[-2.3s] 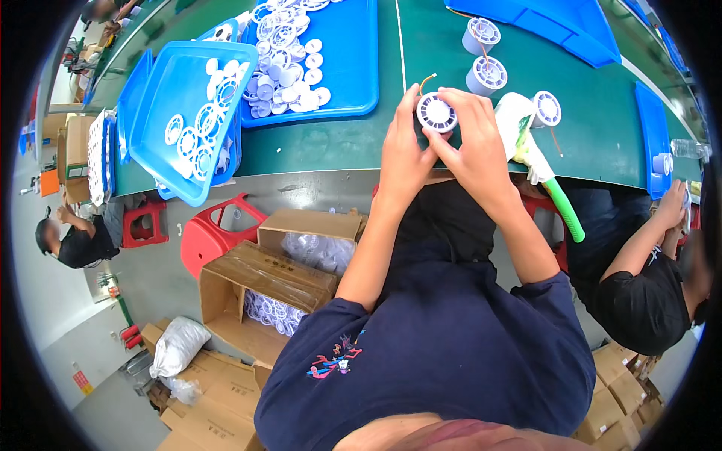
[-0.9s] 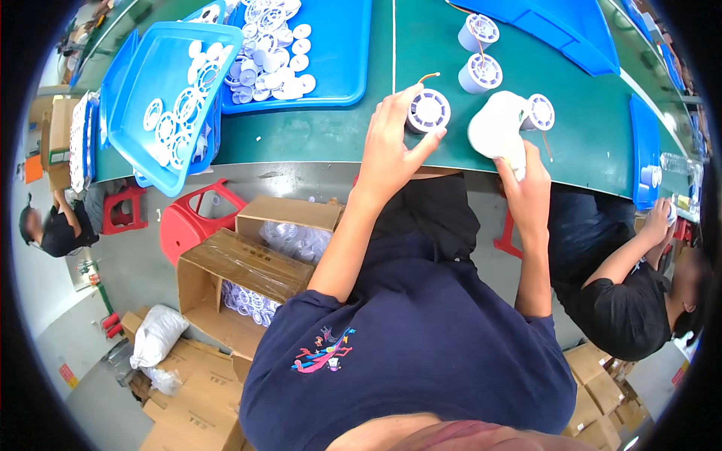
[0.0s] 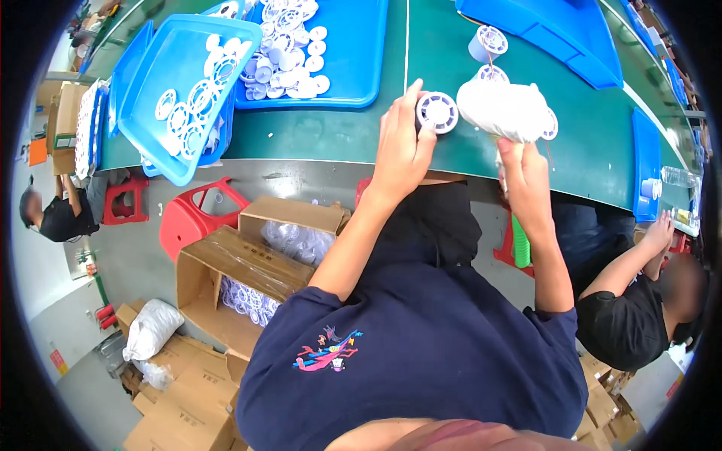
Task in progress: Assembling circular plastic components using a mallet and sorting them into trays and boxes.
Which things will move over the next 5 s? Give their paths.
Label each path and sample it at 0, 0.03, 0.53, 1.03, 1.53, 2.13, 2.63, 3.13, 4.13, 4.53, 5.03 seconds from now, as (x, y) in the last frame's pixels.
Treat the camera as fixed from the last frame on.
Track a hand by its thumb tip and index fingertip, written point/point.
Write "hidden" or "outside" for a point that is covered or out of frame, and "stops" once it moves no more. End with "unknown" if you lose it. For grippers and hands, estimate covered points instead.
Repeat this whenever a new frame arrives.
cloth-wrapped mallet with green handle: (508, 133) (512, 132) (527, 119) (497, 87) (528, 121) (520, 163) (546, 142) stops
white cylindrical housing with wire: (435, 113) (435, 113) (442, 117) (442, 107) (499, 132) (614, 126) (614, 126) (614, 126) hidden hidden hidden
white cylindrical housing with wire: (491, 76) (491, 76) hidden hidden hidden (501, 87) (446, 117) (434, 135) (434, 123) (443, 119) (443, 119)
left hand: (443, 129)/(415, 80) (444, 128)/(415, 80) (449, 138)/(414, 81) (439, 133)/(421, 75) (475, 157)/(467, 109) (496, 106)/(483, 50) (440, 137)/(413, 75) (446, 146)/(432, 98) (443, 141)/(431, 100) (443, 135)/(430, 96) (450, 135)/(436, 98)
right hand: (499, 143)/(499, 143) (499, 142)/(499, 142) (517, 105)/(507, 119) (492, 74)/(487, 87) (515, 130)/(513, 120) (509, 176)/(526, 149) (444, 110)/(450, 101) (397, 52)/(406, 43) (442, 115)/(441, 108) (450, 130)/(454, 112) (454, 127)/(458, 115)

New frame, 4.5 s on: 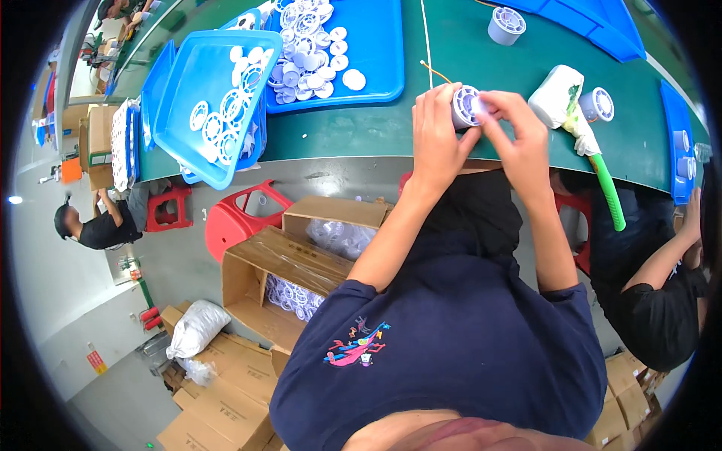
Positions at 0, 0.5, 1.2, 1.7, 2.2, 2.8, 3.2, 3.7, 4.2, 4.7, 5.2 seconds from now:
cloth-wrapped mallet with green handle: (576, 126) (576, 126) (576, 126) (576, 126) (576, 126) (576, 126) (576, 126) (576, 126) (576, 126) (553, 116) (535, 111)
white cylindrical housing with wire: (467, 107) (469, 107) (455, 108) (455, 123) (452, 119) (450, 115) (450, 118) (457, 121) (463, 116) (483, 97) (483, 93)
white spoked plastic ring: hidden hidden hidden outside (469, 64) (479, 64) (483, 78) (459, 117) (464, 113) (485, 94) (483, 91)
small white plastic cap: (477, 106) (478, 106) (460, 107) (461, 122) (455, 118) (452, 113) (452, 115) hidden hidden hidden hidden
left hand: (474, 124)/(456, 86) (481, 124)/(462, 87) (477, 125)/(445, 91) (474, 137)/(444, 104) (477, 135)/(433, 88) (473, 129)/(429, 94) (472, 128)/(424, 93) (465, 132)/(426, 98) (483, 130)/(449, 94) (495, 116)/(472, 75) (488, 112)/(455, 69)
right hand: (479, 118)/(481, 100) (482, 115)/(486, 102) outside outside (470, 82)/(481, 45) (473, 78)/(484, 52) (468, 92)/(489, 63) (439, 129)/(472, 103) (534, 132)/(560, 109) (551, 136)/(554, 132) (535, 131)/(535, 127)

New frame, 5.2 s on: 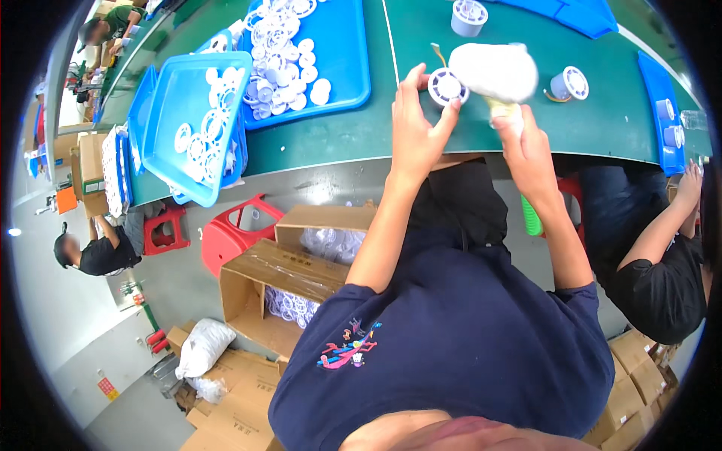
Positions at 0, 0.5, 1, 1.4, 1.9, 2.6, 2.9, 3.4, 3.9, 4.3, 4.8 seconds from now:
cloth-wrapped mallet with green handle: (503, 99) (518, 100) (528, 91) (518, 75) (526, 73) (532, 109) (517, 103) stops
white cylindrical housing with wire: (447, 88) (445, 87) (457, 89) (460, 82) (490, 87) (539, 62) stops
white cylindrical housing with wire: (468, 17) (468, 17) (468, 17) (468, 17) (468, 17) (465, 21) (438, 70) (444, 71) (449, 72) (443, 95) (444, 94)
white spoked plastic ring: (448, 86) (447, 85) (459, 86) (461, 79) (491, 86) (541, 60) stops
left hand: (456, 106)/(419, 68) (458, 101)/(422, 68) (471, 100)/(432, 62) (467, 100)/(428, 52) (489, 99)/(467, 60) (479, 38)/outside (453, 84)/(426, 52) (458, 90)/(442, 65) (463, 94)/(445, 64) (461, 110)/(437, 75) (453, 108)/(439, 72)
right hand: (505, 118)/(507, 115) (515, 116)/(512, 121) (521, 107)/(515, 113) (521, 78)/(514, 91) (526, 104)/(521, 109) (536, 130)/(554, 114) (490, 105)/(493, 97) (318, 64)/(308, 59) (337, 51)/(333, 39) (447, 77)/(438, 72) (448, 110)/(444, 87)

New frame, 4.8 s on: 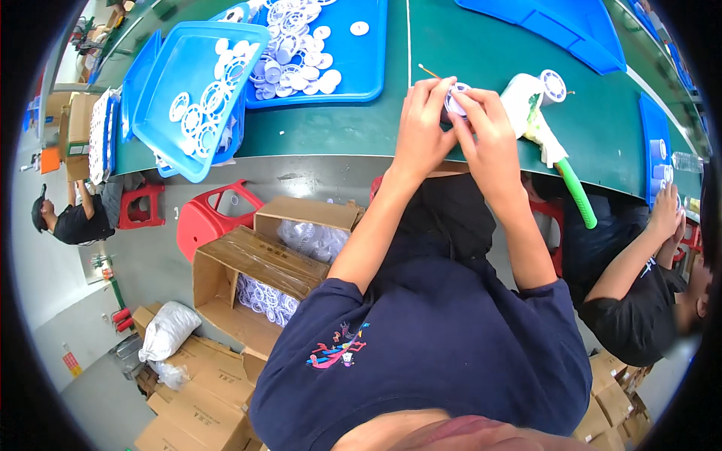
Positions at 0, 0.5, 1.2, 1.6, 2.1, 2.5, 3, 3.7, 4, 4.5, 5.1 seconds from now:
white spoked plastic ring: hidden hidden hidden hidden hidden hidden outside (454, 39) (453, 38) (464, 37) (467, 47)
small white plastic cap: (458, 99) (466, 102) (469, 101) (471, 102) (473, 104) (470, 108) (466, 101) (454, 102) stops
left hand: (460, 117)/(453, 80) (467, 122)/(455, 82) (470, 121)/(458, 83) (464, 123)/(445, 85) (478, 125)/(459, 84) (475, 129)/(453, 85) (469, 124)/(452, 90) (461, 116)/(452, 90) (458, 116)/(453, 90) stops
right hand: (457, 118)/(457, 95) (470, 114)/(471, 95) (474, 112)/(473, 96) (430, 79)/(434, 70) outside outside outside (455, 52)/(455, 38) (454, 50)/(453, 37) (468, 55)/(469, 41) (472, 63)/(477, 51)

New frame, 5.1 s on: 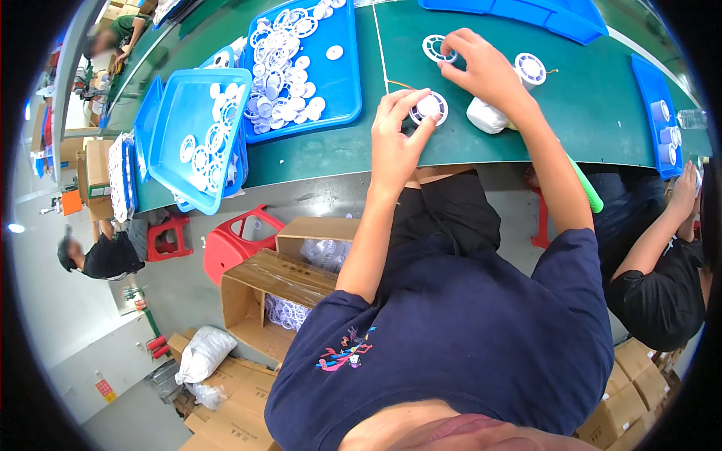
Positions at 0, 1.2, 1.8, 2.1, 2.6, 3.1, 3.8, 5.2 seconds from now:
cloth-wrapped mallet with green handle: (490, 116) (490, 116) (514, 113) (517, 110) (504, 109) (501, 109) (494, 83) (497, 95)
white cylindrical housing with wire: (428, 109) (435, 108) (434, 112) (439, 106) (440, 107) (441, 109) (446, 104) hidden
white spoked plastic ring: (439, 48) (436, 106) (435, 109) (440, 103) (441, 105) (441, 107) (446, 103) hidden
left hand: (434, 118)/(427, 93) (448, 126)/(424, 96) (446, 122)/(424, 92) (449, 121)/(427, 87) (441, 120)/(413, 89) (456, 126)/(418, 84) (441, 121)/(421, 82) (470, 49)/(457, 33)
right hand: (446, 64)/(449, 51) (433, 123)/(445, 90) (511, 130)/(523, 96) (499, 120)/(497, 118) (490, 119)/(492, 117) (498, 116)/(499, 116) (486, 86)/(495, 97) (486, 99)/(488, 73)

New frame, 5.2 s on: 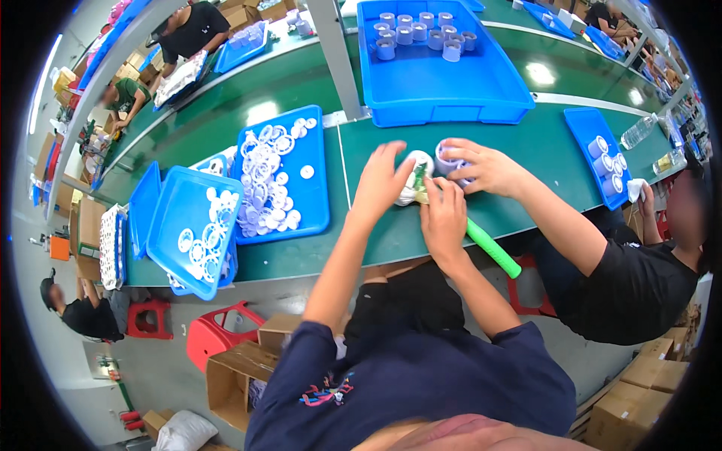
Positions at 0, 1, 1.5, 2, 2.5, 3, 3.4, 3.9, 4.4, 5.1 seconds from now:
cloth-wrapped mallet with green handle: (434, 197) (432, 192) (432, 192) (432, 192) (432, 192) (432, 192) (427, 191) (389, 207) stops
bunch of white cylindrical housings: hidden (456, 54) (444, 53) (445, 64) (369, 154) (372, 172) (367, 178) (376, 190) stops
left hand: (411, 162)/(402, 148) (353, 232)/(354, 232) (343, 239)/(347, 240) (351, 229)/(350, 228) (378, 177)/(331, 147) (385, 182)/(357, 162) (400, 183)/(377, 168) (382, 234)/(348, 212) (393, 262)/(357, 236) (393, 227)/(360, 209)
right hand: (429, 201)/(427, 180) (458, 49)/(457, 44) (445, 48)/(433, 42) (448, 59)/(440, 53) (380, 155)/(373, 143) (381, 180)/(372, 180) (434, 197)/(441, 176) (410, 215)/(409, 209) (389, 229)/(380, 204) (295, 152)/(282, 144)

